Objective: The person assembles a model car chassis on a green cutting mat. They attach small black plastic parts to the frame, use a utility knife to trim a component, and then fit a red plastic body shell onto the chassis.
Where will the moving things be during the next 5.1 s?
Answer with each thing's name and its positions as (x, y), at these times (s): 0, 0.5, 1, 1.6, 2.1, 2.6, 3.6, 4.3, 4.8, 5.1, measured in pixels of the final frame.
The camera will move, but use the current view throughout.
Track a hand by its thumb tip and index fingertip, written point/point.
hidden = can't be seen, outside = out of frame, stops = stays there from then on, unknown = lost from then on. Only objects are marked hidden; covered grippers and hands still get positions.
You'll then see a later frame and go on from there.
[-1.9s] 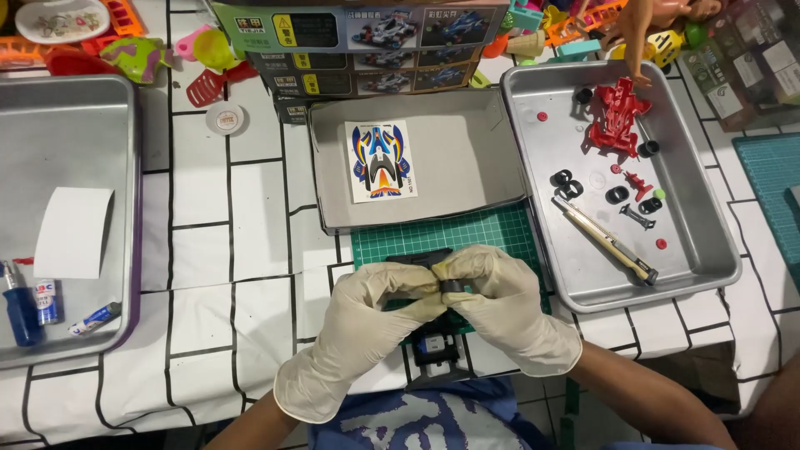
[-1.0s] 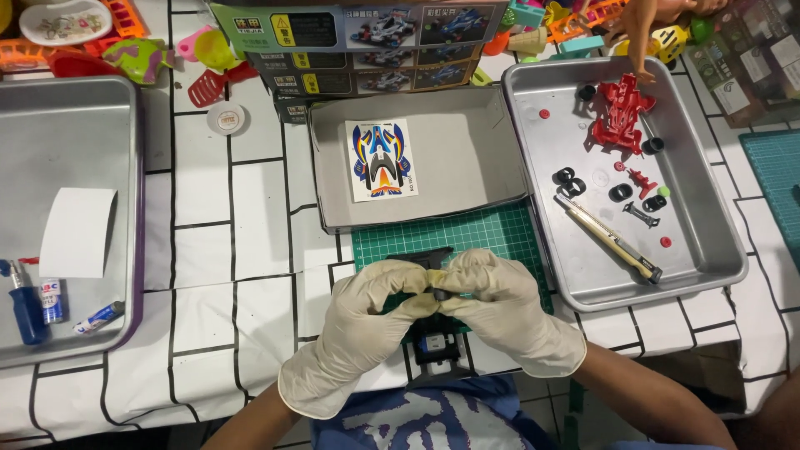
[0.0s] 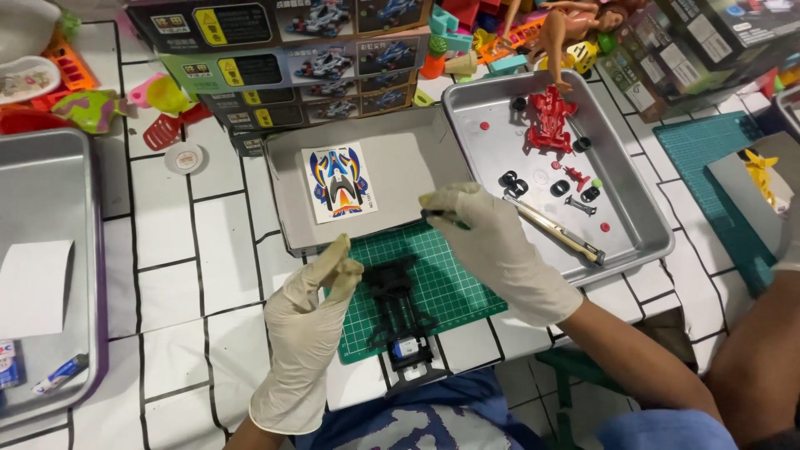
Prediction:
black toy wheel: (432, 212) (416, 203) stops
black toy wheel: (560, 188) (564, 185) (552, 175) (518, 169) (526, 157) (390, 282) (389, 286) (391, 286) (387, 285) (390, 272)
left hand: (358, 282)/(341, 244) (363, 281)/(360, 263) (362, 279)/(362, 258) (363, 280)/(365, 262) (364, 283)/(360, 258) (379, 272)/(367, 260) (379, 290)/(373, 281) (374, 272)/(351, 307) (379, 285)/(374, 279) (382, 282)/(363, 263)
right hand: (432, 222)/(423, 204) (568, 185)/(568, 168) (556, 188)/(547, 169) (517, 178)/(509, 161) (517, 165)/(518, 140) (398, 296)/(390, 264) (387, 297)/(387, 268) (404, 284)/(392, 277) (393, 281)/(383, 267) (390, 276)/(389, 247)

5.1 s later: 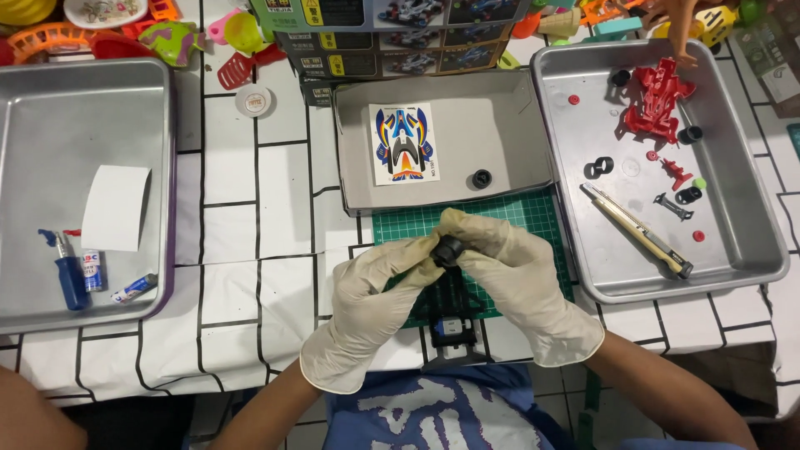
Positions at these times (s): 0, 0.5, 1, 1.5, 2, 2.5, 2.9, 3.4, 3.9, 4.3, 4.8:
black toy wheel: (448, 250) (454, 255) (444, 274) (447, 286) (450, 268) (461, 250) (449, 263) (450, 257) (511, 157) (497, 166) (497, 166)
left hand: (438, 259)/(421, 237) (408, 250)/(415, 228) (458, 288)/(429, 246) (441, 288)/(440, 271) (433, 273)/(419, 254) (431, 259)/(427, 256) (445, 259)/(435, 257) (422, 244)/(436, 228) (423, 255)/(424, 240) (422, 251)/(425, 240) (429, 253)/(433, 247)
right hand: (446, 253)/(449, 223) (448, 258)/(456, 234) (439, 272)/(446, 248) (463, 279)/(455, 266) (445, 270)/(455, 251) (457, 254)/(465, 234) (434, 267)/(442, 241) (442, 260)/(439, 235) (512, 165)/(493, 154) (572, 162)/(553, 137) (722, 187)/(720, 209)

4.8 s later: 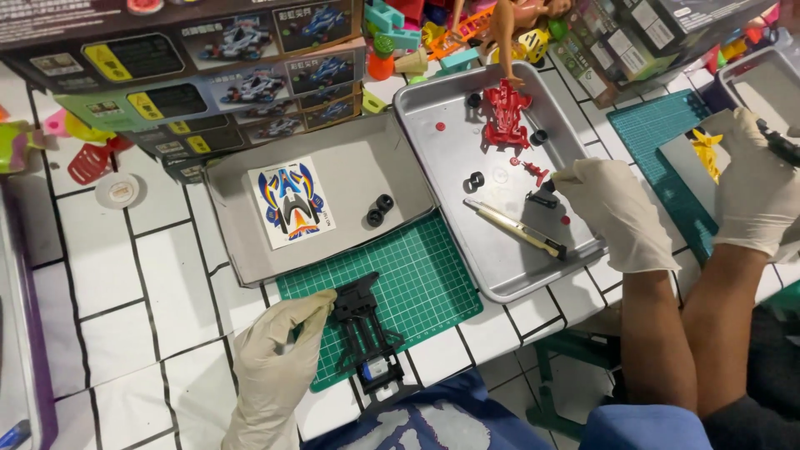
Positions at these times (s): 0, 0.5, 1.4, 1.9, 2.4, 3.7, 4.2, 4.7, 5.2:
black toy wheel: (385, 202) (385, 202) (385, 202) (356, 228) (318, 262) (312, 290) (309, 301) (308, 328) (314, 331)
thin metal axle rod: hidden hidden (459, 208) (442, 242) (412, 277) (329, 291) (330, 307) (332, 318) (324, 332)
left hand: (327, 311)/(329, 304) (327, 311)/(327, 305) (362, 265)/(363, 263) (394, 211)/(394, 205) (331, 281)/(319, 273) (322, 303)/(311, 268) (315, 306)/(311, 284) (329, 319)/(320, 301) (331, 317)/(318, 303)
right hand: (562, 182)/(567, 199) (541, 149)/(534, 150) (494, 222)/(484, 215) (471, 242)/(461, 230) (419, 294)/(418, 284) (364, 285)/(334, 291) (351, 302)/(339, 302) (352, 307)/(343, 309) (346, 310)/(332, 320)

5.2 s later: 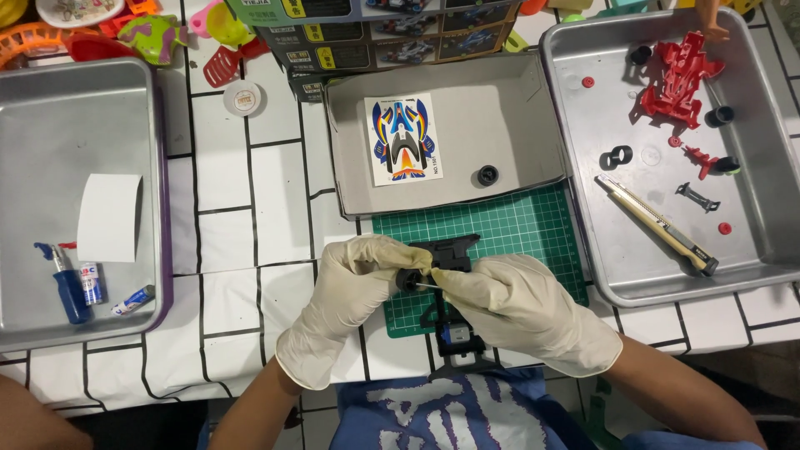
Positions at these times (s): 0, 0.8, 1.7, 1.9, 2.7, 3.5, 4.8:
black toy wheel: (408, 280) (420, 278) (484, 273) (518, 279) (514, 336) hidden (480, 310)
black model car chassis: (452, 307) (452, 307) (452, 307) (452, 307) (434, 296) (436, 298) (440, 302)
thin metal axle rod: (431, 286) (437, 279) (483, 250) (515, 250) (488, 305) (472, 289) hidden
left hand: (430, 271)/(420, 253) (419, 278)/(427, 266) (440, 296)/(450, 274) (417, 301)/(479, 295) (461, 320)/(402, 282) (460, 319)/(405, 280) (448, 330)/(430, 295)
right hand: (459, 269)/(441, 275) (476, 266)/(457, 278) (485, 281)/(481, 259) (519, 286)/(514, 266) (512, 354)/(508, 326) (489, 321)/(481, 296) (765, 183)/(746, 176)

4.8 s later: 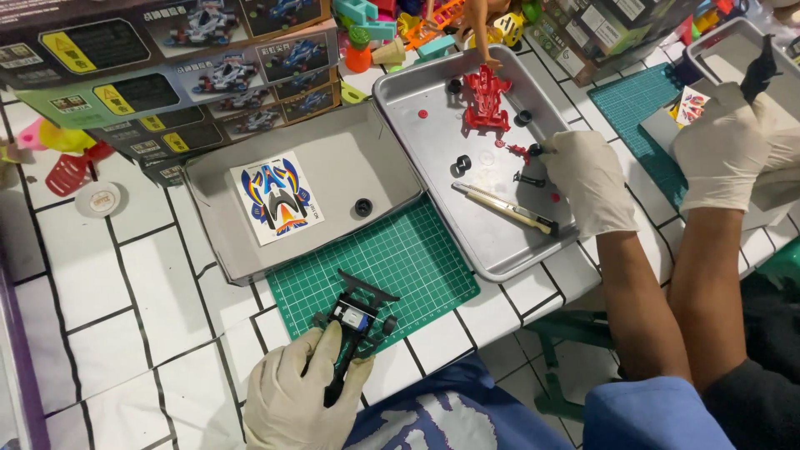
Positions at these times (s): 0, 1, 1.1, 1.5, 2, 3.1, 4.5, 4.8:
black model car chassis: (349, 331) (335, 350) (331, 350) (335, 350) (338, 345) (338, 343) (345, 335) (346, 333)
left hand: (363, 354)/(335, 327) (321, 308)/(325, 300) (317, 309)/(322, 300) (326, 310)/(330, 307) (332, 305)/(334, 310) (343, 294)/(341, 307) (390, 346)/(338, 306) (388, 345)/(338, 303)
right hand: (560, 157)/(550, 156) (353, 300)/(338, 297) (351, 299)/(336, 297) (348, 301)/(336, 293) (395, 341)/(381, 309) (395, 336)/(386, 312) (400, 337)/(395, 310) (400, 339)/(395, 313)

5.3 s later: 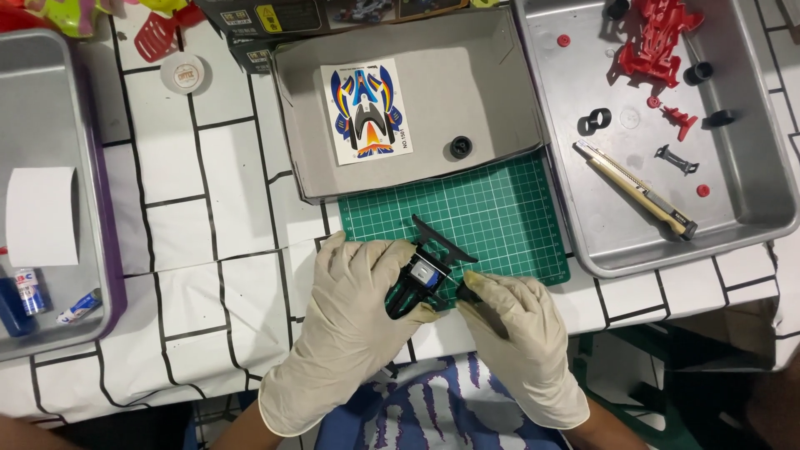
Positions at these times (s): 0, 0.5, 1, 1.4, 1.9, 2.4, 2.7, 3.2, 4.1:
left hand: (447, 304)/(410, 253) (439, 311)/(408, 247) (436, 310)/(409, 243) (433, 313)/(407, 248) (431, 310)/(411, 243) (428, 310)/(407, 242) (434, 306)/(406, 239) (432, 308)/(406, 239) (438, 312)/(406, 234)
right hand: (464, 301)/(472, 275) (464, 303)/(468, 275) (458, 294)/(457, 276) (460, 297)/(462, 288) (459, 303)/(461, 288) (457, 300)/(461, 285) (460, 302)/(462, 281) (460, 303)/(462, 281) (446, 300)/(464, 287)

